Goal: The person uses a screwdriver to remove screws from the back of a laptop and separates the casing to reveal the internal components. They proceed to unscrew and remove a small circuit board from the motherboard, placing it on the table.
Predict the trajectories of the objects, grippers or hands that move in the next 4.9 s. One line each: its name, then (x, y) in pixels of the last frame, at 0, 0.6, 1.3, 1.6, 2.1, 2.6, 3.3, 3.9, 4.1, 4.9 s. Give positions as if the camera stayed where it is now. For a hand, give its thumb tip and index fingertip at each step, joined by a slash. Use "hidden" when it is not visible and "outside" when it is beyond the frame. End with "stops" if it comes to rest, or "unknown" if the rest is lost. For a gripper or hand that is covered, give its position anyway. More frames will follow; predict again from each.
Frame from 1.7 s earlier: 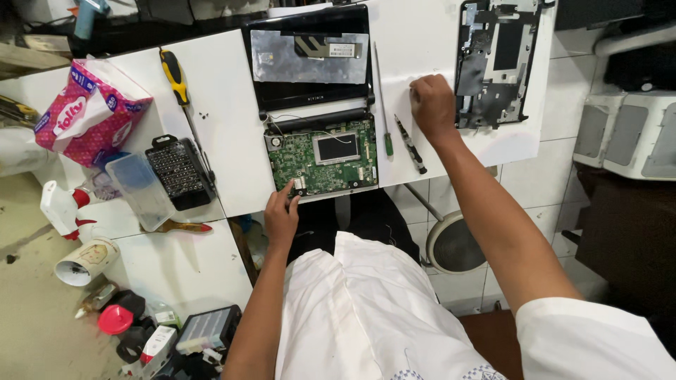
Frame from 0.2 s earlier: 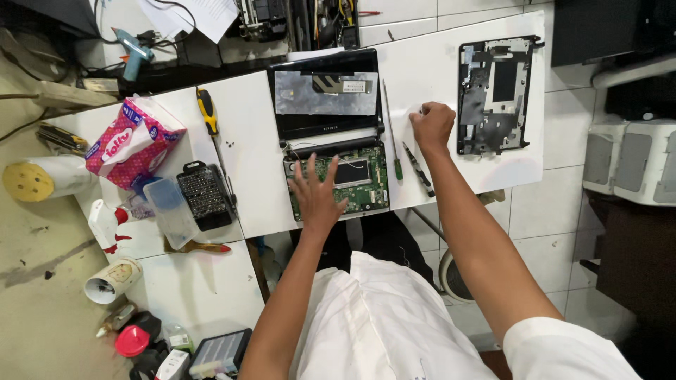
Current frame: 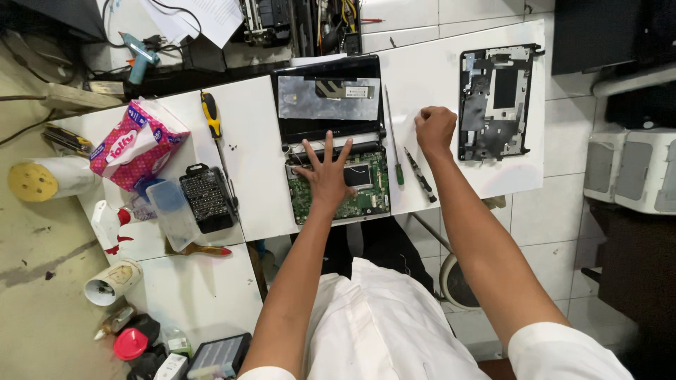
black and silver precision screwdriver: (420, 177) (420, 177) (420, 177) (420, 177) (420, 177) (420, 177) (419, 166) (341, 228) stops
left hand: (351, 194)/(352, 140) (352, 191)/(352, 138) (353, 193)/(352, 140) (353, 193)/(351, 141) (355, 190)/(353, 140) (348, 190)/(351, 141) (298, 210)/(289, 202) (307, 217)/(299, 211) (307, 217)/(298, 211) (311, 221)/(305, 218)
right hand: (418, 120)/(422, 112) (433, 103)/(426, 94) (420, 118)/(415, 112) (422, 119)/(418, 120) (432, 77)/(426, 80) (454, 69)/(451, 68) (426, 185)/(431, 181) (343, 233)/(343, 225) (335, 229)/(334, 220) (339, 231)/(336, 224)

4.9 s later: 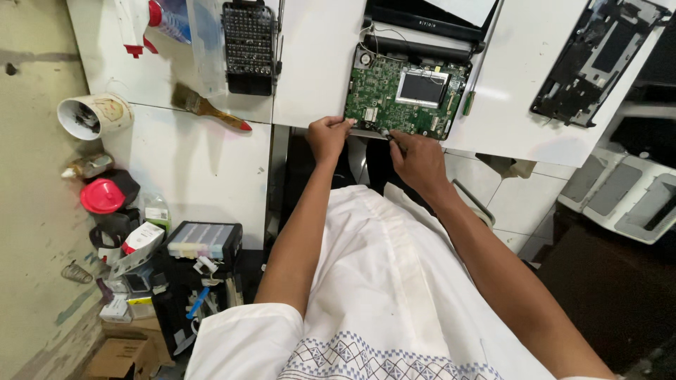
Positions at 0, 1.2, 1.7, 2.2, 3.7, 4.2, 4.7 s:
black and silver precision screwdriver: (392, 140) (387, 137) (389, 137) (361, 130) (386, 126) (390, 128) (384, 125)
left hand: (353, 124)/(344, 119) (366, 116)/(346, 109) stops
right hand: (394, 141)/(390, 132) (392, 143)/(389, 133) (393, 143)/(390, 133) (359, 137)/(366, 132) (385, 126)/(404, 138) (389, 129)/(401, 126) (389, 126)/(391, 131)

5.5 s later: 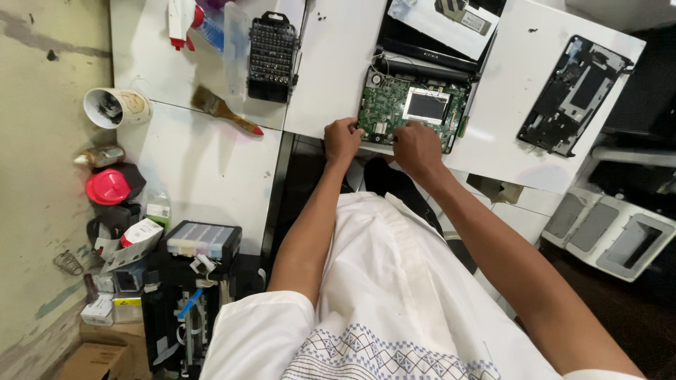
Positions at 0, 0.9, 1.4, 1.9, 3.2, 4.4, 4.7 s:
black and silver precision screwdriver: (393, 138) (388, 131) (386, 132) (382, 133) (382, 131) (387, 131) (410, 135)
left hand: (362, 131)/(357, 121) (361, 125)/(357, 117) (372, 134)/(372, 129) stops
right hand: (396, 138)/(399, 143) (393, 139)/(395, 138) (394, 136)/(401, 139) (388, 140)/(397, 142) (387, 134)/(392, 133) (394, 138)/(396, 137) (409, 136)/(409, 133)

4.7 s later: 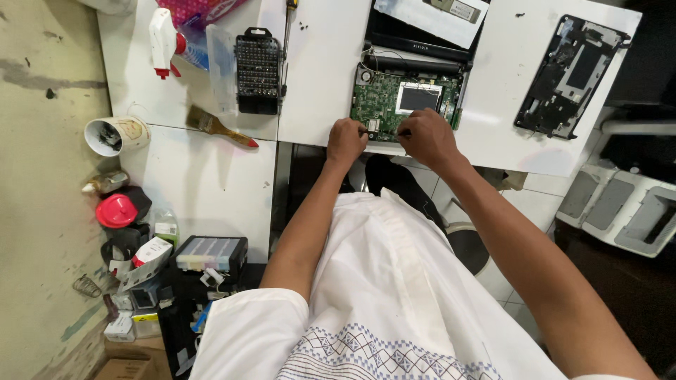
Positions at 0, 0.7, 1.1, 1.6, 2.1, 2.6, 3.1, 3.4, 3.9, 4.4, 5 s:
black and silver precision screwdriver: (401, 133) (431, 150) (452, 165) (471, 180) (504, 163) (593, 130) (513, 142) (469, 130) (437, 158) (447, 158) (390, 143)
single tiny dark screw: hidden hidden hidden hidden hidden hidden (484, 164) (442, 150) hidden hidden (310, 116)
left hand: (365, 134)/(364, 132) (372, 132)/(362, 132) (412, 120)/(399, 126) (532, 119)/(530, 124) (636, 143)/(632, 150) (573, 140)/(580, 145) (484, 160)/(486, 158) (442, 148)/(441, 147) (313, 123)/(312, 121) (310, 120)/(309, 116) (344, 120)/(342, 112)
right hand: (400, 134)/(399, 131) (422, 152)/(425, 147) (453, 170)/(456, 164) (475, 185)/(477, 181) (509, 159)/(499, 170) (559, 153)/(543, 155) (486, 167)/(484, 169) (446, 149)/(450, 159) (424, 167)/(419, 169) (433, 171)/(428, 169) (394, 147)/(392, 139)

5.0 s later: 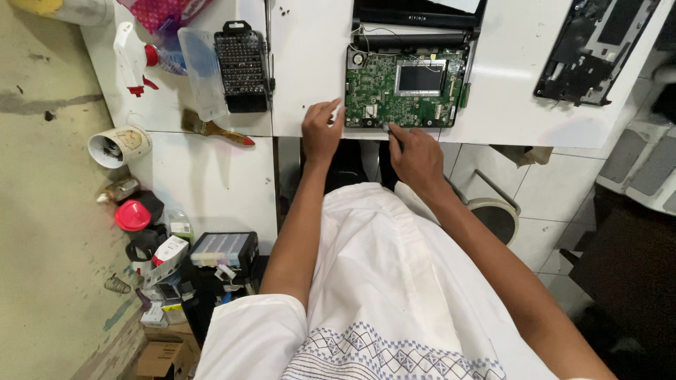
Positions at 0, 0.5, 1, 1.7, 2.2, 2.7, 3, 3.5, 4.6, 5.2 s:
black and silver precision screwdriver: (390, 131) (383, 122) (377, 114) (369, 107) (360, 114) (365, 115) (369, 116) (371, 112) stops
left hand: (341, 107)/(338, 98) (364, 115)/(360, 103) (365, 115)/(359, 101) (365, 116)/(359, 103) (364, 113)/(361, 102) (362, 115)/(361, 107) (365, 114)/(364, 106) (365, 114)/(362, 104) (360, 107)/(363, 103) (360, 108)/(363, 104)
right hand: (393, 135)/(392, 126) (389, 125)/(386, 116) (380, 119)/(391, 127) (385, 112)/(393, 120) (374, 120)/(379, 130) (377, 118)/(382, 125) (375, 125)/(384, 130) (382, 111)/(389, 125) (379, 112)/(393, 109) (379, 104)/(390, 112)

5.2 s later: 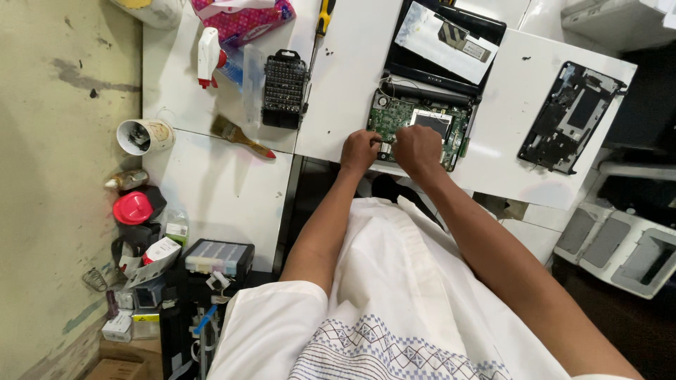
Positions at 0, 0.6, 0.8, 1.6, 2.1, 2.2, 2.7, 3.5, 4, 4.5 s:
black and silver precision screwdriver: (392, 142) (392, 147) (388, 145) (387, 144) (386, 143) (386, 143) (384, 142) (393, 143) (392, 142) (442, 144)
right hand: (397, 141)/(407, 149) (395, 152)/(407, 155) (391, 151)/(399, 161) (383, 148)/(391, 153) (392, 145)/(399, 155) (393, 148)/(397, 156) (389, 145)/(395, 148) (398, 141)/(404, 147) (397, 142)/(396, 137) (445, 150)/(450, 144)

